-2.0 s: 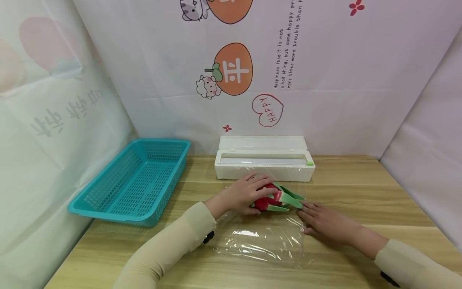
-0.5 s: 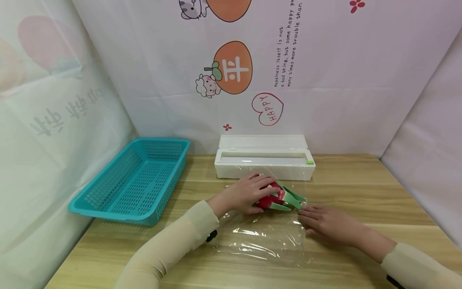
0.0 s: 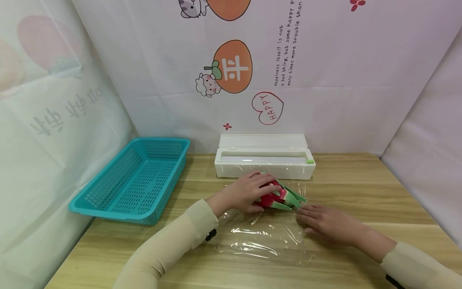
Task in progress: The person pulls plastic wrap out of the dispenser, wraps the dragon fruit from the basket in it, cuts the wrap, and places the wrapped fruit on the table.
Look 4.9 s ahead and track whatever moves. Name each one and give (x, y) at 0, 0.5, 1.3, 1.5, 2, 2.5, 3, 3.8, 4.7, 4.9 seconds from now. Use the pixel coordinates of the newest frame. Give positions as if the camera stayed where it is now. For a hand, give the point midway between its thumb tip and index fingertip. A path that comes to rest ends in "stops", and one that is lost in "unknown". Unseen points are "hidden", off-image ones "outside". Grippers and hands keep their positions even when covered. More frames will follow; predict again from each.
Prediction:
clear plastic wrap sheet: (262, 226) (262, 226) (262, 226) (262, 226) (262, 226) (262, 226) (261, 222) (261, 221) (263, 217) (263, 213)
left hand: (276, 200) (268, 200) (243, 215) (240, 222) (230, 240) (226, 248) (226, 246) (227, 245) (228, 234) (229, 229)
right hand: (304, 223) (301, 223) (296, 234) (295, 239) (297, 252) (301, 258) (301, 257) (303, 253) (309, 239) (310, 232)

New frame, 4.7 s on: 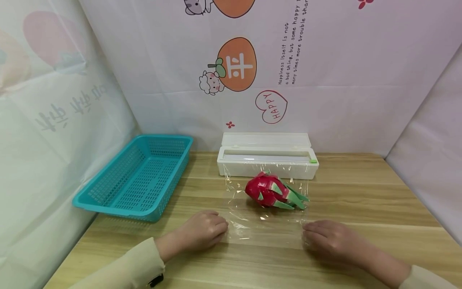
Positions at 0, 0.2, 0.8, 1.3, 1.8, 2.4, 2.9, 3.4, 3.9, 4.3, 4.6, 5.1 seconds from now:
clear plastic wrap sheet: (266, 216) (266, 212) (266, 200) (266, 194) (267, 190) (268, 189) stops
left hand: (229, 232) (231, 228) (228, 206) (230, 191) (231, 182) (235, 173) (244, 169) (253, 171) (255, 174) (254, 174) (261, 176) (268, 191)
right hand: (312, 239) (313, 232) (314, 213) (312, 199) (313, 191) (307, 189) (302, 189) (297, 190) stops

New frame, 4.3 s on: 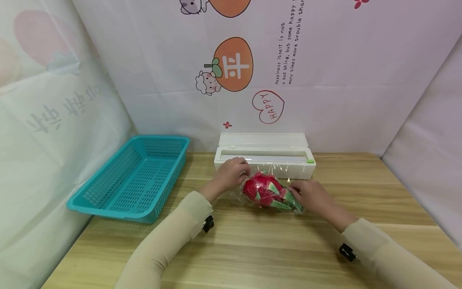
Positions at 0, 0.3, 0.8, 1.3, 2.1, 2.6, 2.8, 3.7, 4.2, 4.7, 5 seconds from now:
left hand: (252, 174) (259, 176) (265, 191) (266, 192) (265, 194) (266, 193) (266, 192) stops
right hand: (293, 191) (293, 191) (292, 189) (294, 191) (285, 199) (282, 199) (284, 199) (284, 199) stops

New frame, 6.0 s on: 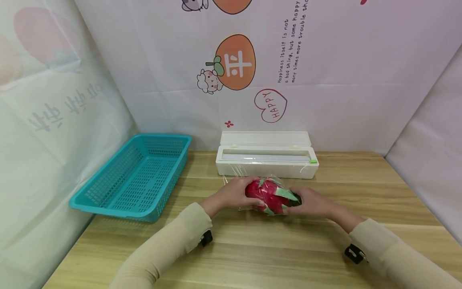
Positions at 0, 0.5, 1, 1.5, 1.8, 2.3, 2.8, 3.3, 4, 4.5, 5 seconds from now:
right hand: (288, 204) (291, 193) (284, 200) (285, 198) (284, 198) (285, 197) (284, 196) (284, 197) (284, 196) (284, 195) (289, 189)

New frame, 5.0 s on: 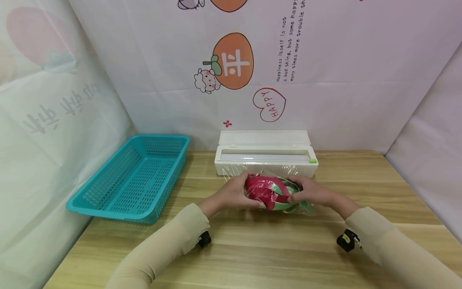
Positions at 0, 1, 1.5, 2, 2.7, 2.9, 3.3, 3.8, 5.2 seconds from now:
red and green dragon fruit: (273, 193) (275, 193) (276, 192) (277, 190) (276, 189) (276, 190) (277, 190) (285, 195) (285, 195)
clear plastic wrap sheet: (271, 188) (273, 188) (274, 187) (275, 186) (275, 186) (275, 187) (276, 187) (283, 193) (283, 193)
left hand: (265, 190) (267, 188) (268, 188) (271, 183) (269, 180) (269, 179) (268, 179) (266, 175) (279, 177)
right hand: (288, 189) (290, 189) (291, 188) (293, 182) (296, 181) (296, 182) (297, 181) (299, 179) (313, 169)

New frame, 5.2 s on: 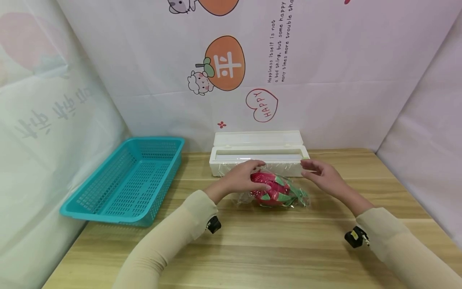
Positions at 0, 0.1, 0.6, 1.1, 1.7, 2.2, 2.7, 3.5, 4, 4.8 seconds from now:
left hand: (272, 175) (274, 175) (289, 172) (306, 167) (311, 165) (310, 160) stops
right hand: (306, 167) (307, 167) (315, 163) (311, 161) (308, 162) (313, 162) (314, 162) (312, 162) stops

